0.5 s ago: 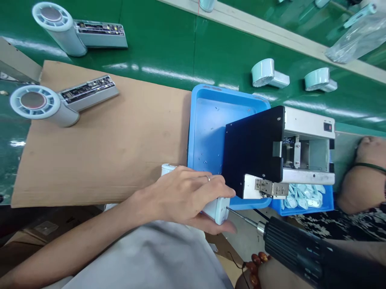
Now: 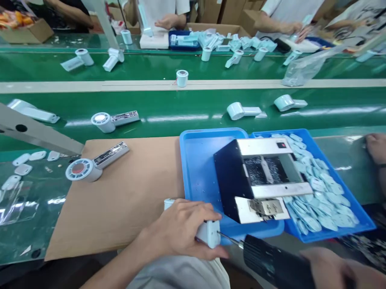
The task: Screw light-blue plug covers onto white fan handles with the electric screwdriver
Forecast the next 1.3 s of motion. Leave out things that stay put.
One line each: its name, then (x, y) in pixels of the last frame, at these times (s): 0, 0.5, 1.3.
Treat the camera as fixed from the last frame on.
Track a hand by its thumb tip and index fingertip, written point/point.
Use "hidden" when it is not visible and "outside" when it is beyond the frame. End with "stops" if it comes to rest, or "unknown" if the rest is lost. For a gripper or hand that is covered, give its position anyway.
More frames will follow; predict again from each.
black electric screwdriver: hidden outside (375, 275)
pale handheld fan: (199, 226) (164, 112) (178, 111)
pale handheld fan: (113, 120) (113, 120) (131, 114)
left hand: (233, 260)/(221, 220) (182, 119)/(177, 105) (157, 125)/(140, 111)

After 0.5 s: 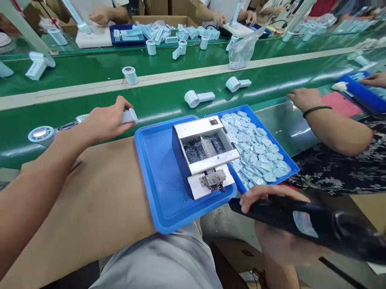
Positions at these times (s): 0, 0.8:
black electric screwdriver: (299, 219) (292, 209)
pale handheld fan: (112, 118) (131, 114)
pale handheld fan: (51, 134) (78, 127)
left hand: (132, 121)/(125, 108) (107, 132)/(89, 121)
right hand: (317, 226)/(264, 191) (241, 160)/(243, 160)

